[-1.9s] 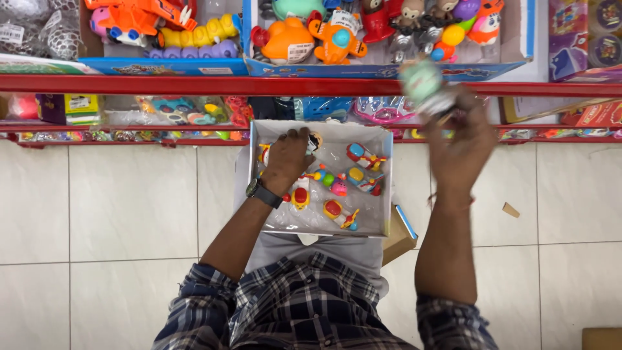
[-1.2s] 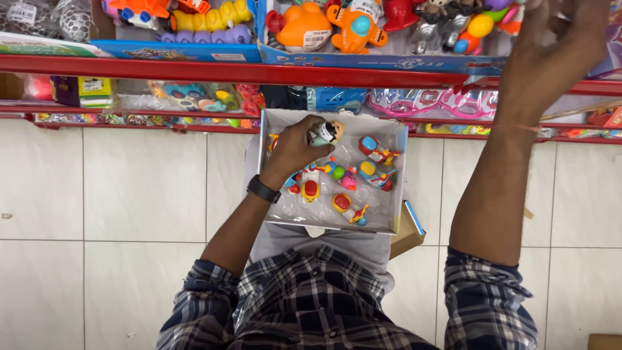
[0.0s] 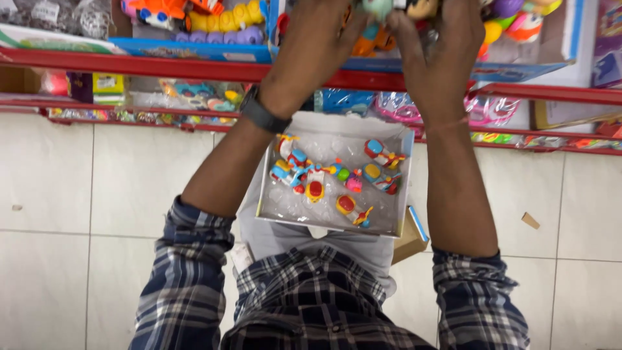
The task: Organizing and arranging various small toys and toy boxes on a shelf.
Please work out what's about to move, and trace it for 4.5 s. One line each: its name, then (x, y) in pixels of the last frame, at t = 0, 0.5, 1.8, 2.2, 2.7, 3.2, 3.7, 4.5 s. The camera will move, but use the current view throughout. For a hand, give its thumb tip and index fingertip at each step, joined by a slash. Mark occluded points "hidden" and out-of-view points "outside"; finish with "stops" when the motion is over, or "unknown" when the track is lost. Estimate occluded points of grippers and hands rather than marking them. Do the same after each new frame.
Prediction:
caterpillar toy with pink head: (346, 177) (346, 177) (360, 151) (339, 165) stops
yellow toy helicopter with red window: (315, 186) (315, 186) (315, 186) (315, 186) (306, 187) (370, 173) (389, 184) (369, 192)
right hand: (394, 19)/outside (391, 51)/(404, 25) (366, 161)/(366, 147) (339, 182)/(337, 166) (306, 182)/(298, 161) (369, 174)/(376, 158) (399, 184)/(407, 183) (372, 192)/(381, 186)

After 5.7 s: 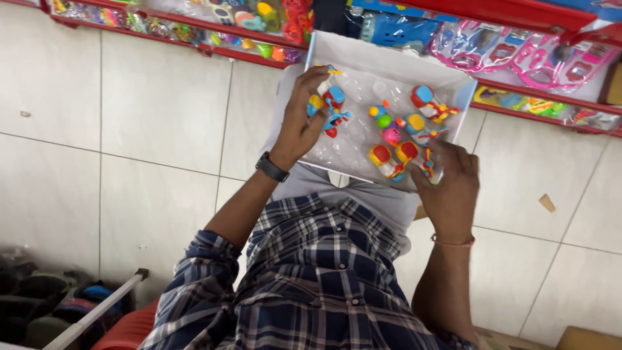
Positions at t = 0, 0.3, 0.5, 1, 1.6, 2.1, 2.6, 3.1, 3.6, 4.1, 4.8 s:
blue toy helicopter with yellow window: (324, 114) (324, 114) (321, 111) (332, 118) (343, 154) stops
red toy helicopter with blue window: (332, 89) (332, 89) (332, 89) (332, 89) (332, 89) (332, 89) (318, 84) (307, 121) (295, 138) stops
left hand: (326, 112)/(329, 79) (294, 109)/(304, 82) (303, 115)/(313, 85) (319, 119)/(330, 97) (329, 153)/(339, 138) (321, 149)/(333, 130) (291, 98)/(292, 67) (292, 130)/(294, 103) (298, 156)/(295, 134) (296, 157)/(303, 141) (282, 146)/(287, 125)
right hand: (412, 169)/(428, 141) (335, 132)/(343, 110) (321, 123)/(326, 103) (343, 128)/(345, 117) (350, 166)/(349, 152) (343, 162)/(346, 145) (313, 105)/(327, 89) (322, 132)/(306, 113) (304, 157)/(287, 120) (303, 165)/(290, 127) (305, 161)/(297, 145)

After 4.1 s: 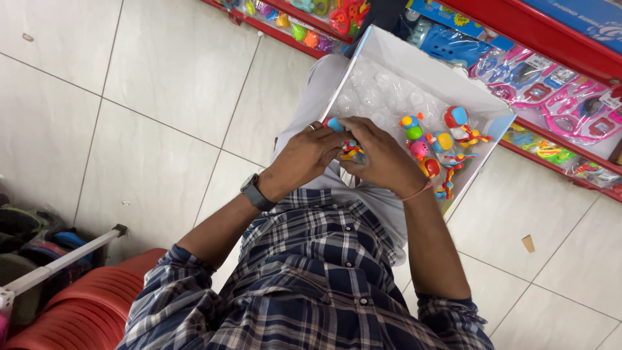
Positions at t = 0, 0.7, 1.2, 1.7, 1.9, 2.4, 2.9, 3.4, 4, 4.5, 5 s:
brown animal toy on silver motorbike: hidden hidden outside outside outside outside outside outside outside (564, 55) (355, 112)
left hand: (338, 151)/(348, 136) (324, 136)/(336, 116) (326, 136)/(336, 116) (331, 133)/(341, 118) (331, 136)/(345, 116) (329, 151)/(342, 130) (411, 116)/(422, 86) outside outside (563, 41)/outside (341, 109)/(353, 100)
right hand: (343, 160)/(340, 120) (342, 156)/(339, 138) (343, 152)/(339, 141) (341, 150)/(339, 140) (348, 152)/(347, 134) (357, 140)/(350, 132) (505, 104)/(515, 88) outside outside outside (360, 125)/(365, 99)

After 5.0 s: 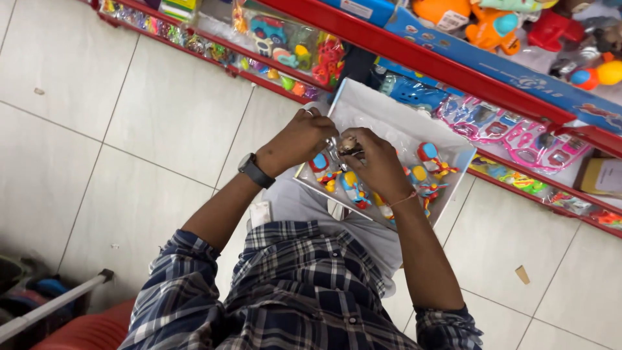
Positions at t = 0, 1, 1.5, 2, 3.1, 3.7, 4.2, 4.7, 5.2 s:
brown animal toy on silver motorbike: (581, 49) (581, 49) (581, 49) (581, 49) (581, 49) (581, 49) (579, 63) (615, 33) (571, 71)
left hand: (326, 145)/(336, 137) (325, 143)/(330, 142) (326, 147)/(329, 143) (322, 153)/(329, 143) (326, 151)/(329, 145) (402, 136)/(409, 117) (614, 65)/outside outside (575, 123)/(601, 91)
right hand: (343, 157)/(346, 135) (342, 163)/(339, 146) (337, 164)/(334, 150) (343, 170)/(342, 145) (338, 168)/(341, 149) (444, 139)/(453, 117) outside outside outside

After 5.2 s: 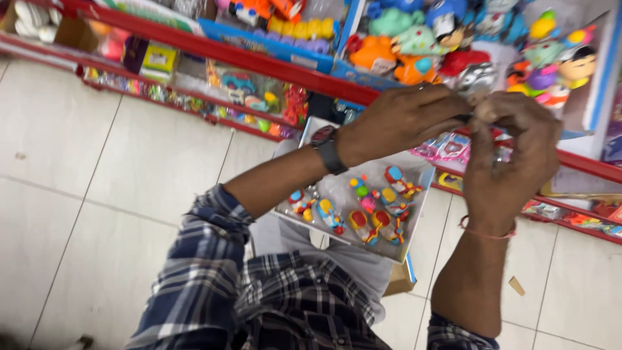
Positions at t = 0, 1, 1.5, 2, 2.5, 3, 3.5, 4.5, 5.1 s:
brown animal toy on silver motorbike: (480, 95) (340, 191) (338, 196) (334, 196) stops
left hand: (458, 131)/(466, 106) (320, 189)/(323, 186) (316, 185)/(323, 183) (320, 187)/(322, 182) (323, 186)/(321, 186) (325, 187)/(324, 184) (326, 183)/(326, 183) (342, 170)/(336, 167) (347, 183)/(348, 180)
right hand: (475, 113)/(491, 114) (336, 196)/(332, 179) (336, 201)/(332, 183) (325, 211)/(328, 185) (328, 212)/(328, 190) (330, 208)/(330, 189) (333, 207)/(335, 191) (391, 188)/(392, 181) (363, 206)/(362, 187)

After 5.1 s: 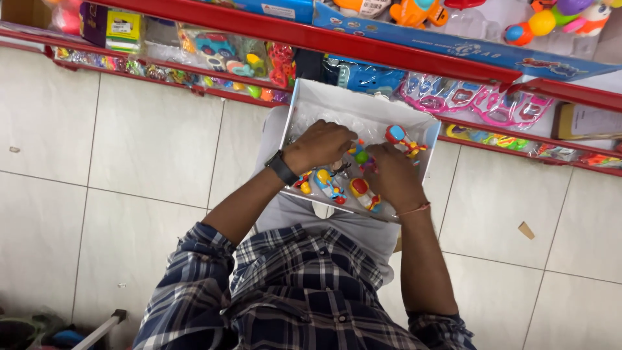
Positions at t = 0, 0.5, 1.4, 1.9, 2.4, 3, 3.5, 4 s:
caterpillar toy with purple, yellow and orange beads: (545, 21) (545, 21) (545, 21) (545, 21) (545, 21) (545, 21) (546, 33) (558, 27)
left hand: (351, 147)/(352, 143) (348, 153)/(356, 145) (352, 150)/(360, 145) (350, 153)/(358, 145) (348, 156)/(357, 147) (431, 113)/(442, 99) unknown
right hand: (370, 171)/(368, 150) (360, 178)/(364, 154) (364, 177)/(369, 160) (364, 175)/(369, 156) (364, 178)/(369, 157) (500, 104)/(506, 96) (569, 42)/(592, 21) (607, 49)/(605, 35)

